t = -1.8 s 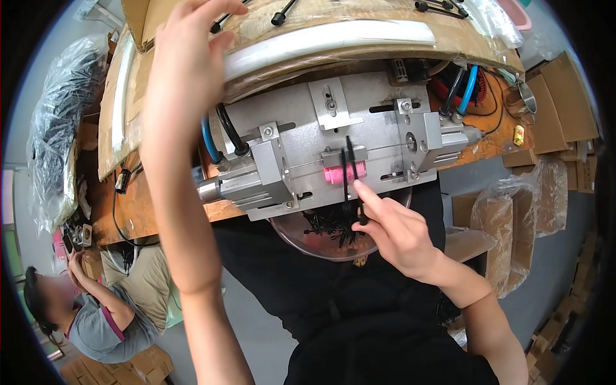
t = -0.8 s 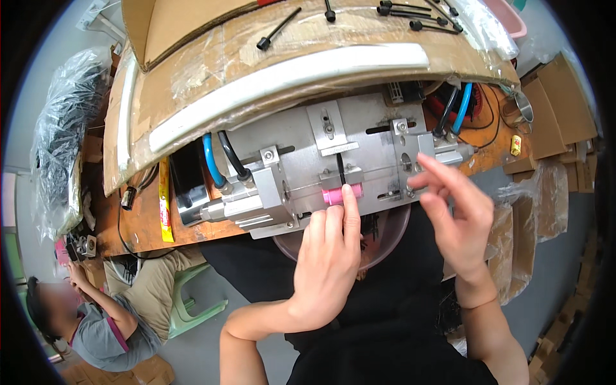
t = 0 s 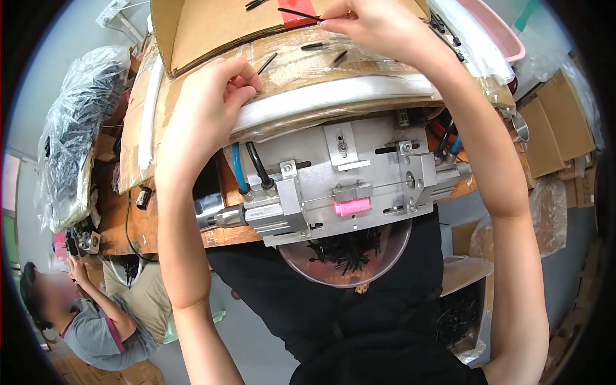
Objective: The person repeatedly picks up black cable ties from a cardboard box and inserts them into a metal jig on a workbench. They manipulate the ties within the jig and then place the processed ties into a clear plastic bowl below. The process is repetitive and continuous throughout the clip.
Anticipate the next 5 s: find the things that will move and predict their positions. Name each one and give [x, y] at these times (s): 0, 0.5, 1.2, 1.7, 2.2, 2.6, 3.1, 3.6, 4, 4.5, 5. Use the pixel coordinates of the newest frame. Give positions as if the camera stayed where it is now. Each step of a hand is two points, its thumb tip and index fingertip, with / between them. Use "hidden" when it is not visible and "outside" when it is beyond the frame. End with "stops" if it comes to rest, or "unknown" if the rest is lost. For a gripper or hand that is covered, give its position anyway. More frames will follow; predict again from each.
black cable tie: [265, 65] [257, 82] [303, 92] [369, 178] [391, 242] [355, 189] hidden hidden hidden hidden hidden
black cable tie: [302, 14] [333, 42] [352, 70] [352, 70] [352, 70] [352, 70] [352, 70] [334, 91] [370, 158] [373, 207] [354, 186]
short black pointed cap: [311, 46] [311, 46] [311, 46] [311, 46] [311, 46] [311, 46] [311, 46] [372, 53] [388, 127] [377, 173] [351, 172]
left hand: [244, 94]/[248, 86] [256, 117]/[262, 75] [301, 162]/[310, 99] [334, 225]/[364, 193] [365, 290]/[388, 250] [350, 242]/[355, 199] [356, 147]/[367, 109] [318, 144]/[340, 87] [342, 211]/[365, 177] [363, 260]/[374, 223] [350, 240]/[355, 198]
right hand: [329, 26]/[328, 26] [346, 45]/[342, 38] outside [394, 134]/[388, 143] [395, 220]/[399, 214] [416, 174]/[402, 165] [345, 39]/[343, 32] [373, 39]/[359, 38] [389, 115]/[375, 115] [372, 186]/[367, 180] [438, 156]/[418, 150]

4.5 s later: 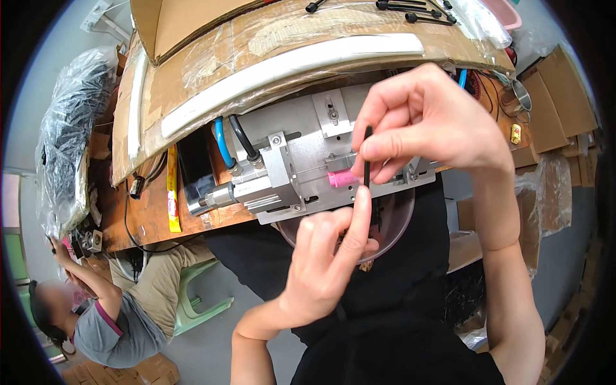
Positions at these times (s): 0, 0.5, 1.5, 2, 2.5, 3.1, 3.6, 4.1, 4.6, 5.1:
black cable tie: [367, 174] [348, 156] hidden hidden hidden hidden hidden hidden hidden hidden
short black pointed cap: [369, 137] [345, 142] hidden hidden hidden hidden hidden hidden hidden hidden
bunch of black cable ties: hidden hidden outside [267, 16] [248, 18] stops
black cable tie: hidden hidden hidden hidden [217, 73] [168, 31] [343, 160] [343, 155] hidden hidden
black cable tie: hidden hidden hidden hidden hidden hidden [473, 3] [425, 179] [350, 168] hidden
black cable tie: hidden hidden hidden hidden [208, 63] [208, 63] [208, 63] [208, 63] [241, 63] [346, 159]
left hand: [361, 234]/[368, 192] [349, 215]/[350, 168] [381, 264]/[378, 245] [378, 265]/[376, 247] [274, 206]/[292, 174] [182, 85]/[174, 64] [359, 222]/[351, 177] [356, 215]/[348, 161] [255, 62]/[246, 53] [353, 222]/[355, 183]
right hand: [361, 148]/[357, 143] [434, 114]/[412, 110] outside outside outside outside [501, 19]/[476, 4] [410, 189]/[417, 151] [362, 216]/[351, 177] outside

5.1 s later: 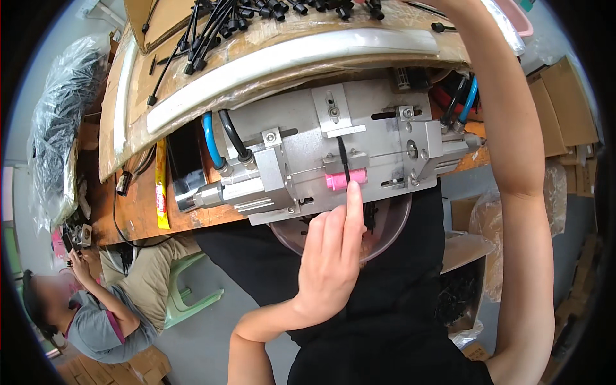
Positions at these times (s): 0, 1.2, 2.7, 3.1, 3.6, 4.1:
black cable tie: hidden hidden hidden [274, 43] [345, 162] hidden
short black pointed cap: hidden hidden hidden [283, 7] [340, 145] [367, 152]
black cable tie: hidden hidden hidden hidden [516, 39] [445, 144]
left hand: [349, 227]/[353, 188] [220, 60]/[221, 54] [240, 56]/[230, 43] [261, 143]/[274, 87] [358, 219]/[354, 174] [363, 228]/[362, 196]
right hand: outside [358, 220]/[349, 181] [459, 17]/[453, 14] outside [529, 87]/[514, 58] [439, 194]/[448, 166]

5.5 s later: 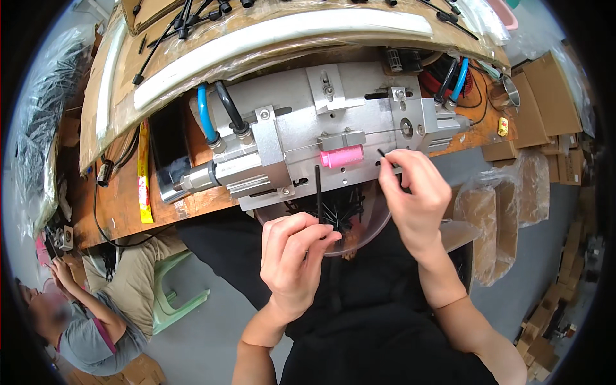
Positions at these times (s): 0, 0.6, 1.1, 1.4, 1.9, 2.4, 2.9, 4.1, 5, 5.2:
black cable tie: [319, 194] [383, 189] [374, 201] [337, 142] hidden hidden hidden hidden hidden hidden
short black pointed cap: [382, 154] [411, 146] [385, 164] [334, 124] hidden hidden hidden hidden hidden hidden
black cable tie: hidden hidden hidden hidden hidden [268, 10] [342, 135] hidden hidden hidden
black cable tie: hidden hidden hidden hidden outside outside [517, 30] hidden hidden hidden
black cable tie: hidden hidden hidden hidden hidden hidden hidden outside [335, 137] [344, 152]
black cable tie: hidden hidden hidden hidden hidden hidden hidden [335, 0] [460, 66] [372, 147]
left hand: [337, 231]/[326, 222] [362, 237]/[382, 207] [370, 249]/[373, 207] [348, 201]/[347, 151] [343, 154]/[359, 93] [270, 72]/[275, 46] [340, 203]/[347, 152] [292, 3]/outside [333, 208]/[339, 154] [335, 215]/[334, 159]
right hand: [383, 163]/[387, 152] [416, 149]/[403, 140] [396, 163]/[385, 144] [431, 151]/[420, 135] [448, 83]/[450, 67] outside [526, 84]/[512, 43] outside [437, 150]/[448, 111] [371, 201]/[377, 158]

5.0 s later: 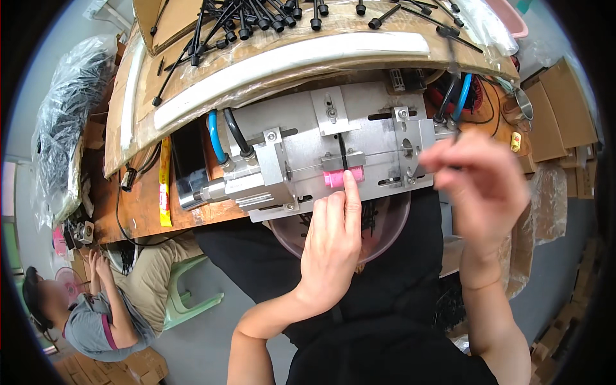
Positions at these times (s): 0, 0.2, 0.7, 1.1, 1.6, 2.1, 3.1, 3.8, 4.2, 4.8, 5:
black cable tie: [343, 156] [349, 171] hidden hidden hidden hidden hidden hidden hidden hidden hidden
black cable tie: [454, 87] [375, 167] [350, 166] hidden hidden hidden hidden hidden hidden hidden hidden
black cable tie: hidden hidden hidden [294, 12] [242, 48] [344, 154] hidden hidden hidden hidden hidden
black cable tie: hidden hidden hidden hidden [327, 7] [335, 51] [348, 168] hidden hidden hidden hidden
black cable tie: hidden hidden hidden hidden hidden [324, 5] [307, 9] [345, 158] [350, 168] hidden hidden
black cable tie: hidden hidden hidden hidden hidden hidden hidden hidden [374, 170] [351, 177] hidden
left hand: [340, 223]/[345, 173] [340, 230]/[338, 178] [298, 179]/[298, 117] [294, 7]/outside [248, 123]/[251, 97] [344, 223]/[350, 171] [288, 52]/[299, 36] [341, 226]/[347, 178] [337, 231]/[335, 179] [285, 106]/[299, 59] [295, 9]/[301, 0]
right hand: [431, 173]/[441, 135] [375, 219]/[378, 178] [357, 226]/[350, 196] [366, 295]/[364, 276] [336, 21]/[332, 15] unknown

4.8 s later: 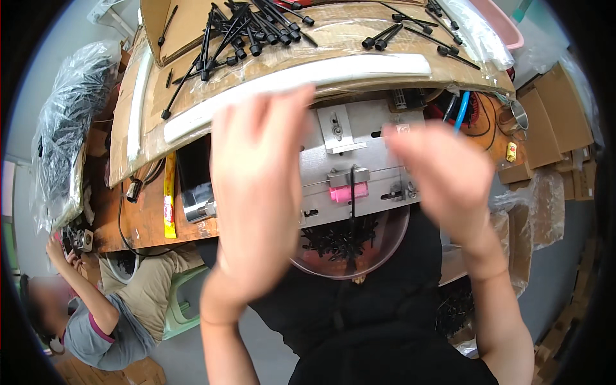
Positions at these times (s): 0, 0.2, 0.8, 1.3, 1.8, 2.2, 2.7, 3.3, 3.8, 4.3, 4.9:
black cable tie: [389, 37] [389, 37] [385, 29] [258, 15] [352, 189] [380, 204] [350, 191] [343, 175] hidden hidden hidden
short black pointed cap: hidden hidden hidden [343, 33] [379, 163] [399, 174] [347, 170] [342, 162] hidden hidden hidden
black cable tie: hidden hidden hidden hidden hidden hidden hidden hidden hidden [280, 18] [345, 171]
black cable tie: hidden hidden hidden hidden hidden hidden hidden hidden hidden outside [478, 55]
left hand: [287, 128]/[302, 82] [295, 26]/[300, 18] [357, 41]/[359, 29] [242, 65]/[250, 44] [343, 242]/[351, 207] [349, 255]/[374, 225] [352, 249]/[353, 206] [345, 234]/[345, 186] [248, 55]/[246, 36] [247, 58]/[261, 43] [346, 236]/[350, 192]
right hand: [396, 149]/[385, 130] [406, 15]/outside [405, 11]/[404, 4] [359, 17]/[357, 8] [379, 154]/[371, 154] [394, 164]/[385, 168] [403, 170]/[386, 162] [430, 157]/[418, 152] [284, 13]/[300, 3] outside [504, 78]/[472, 54]

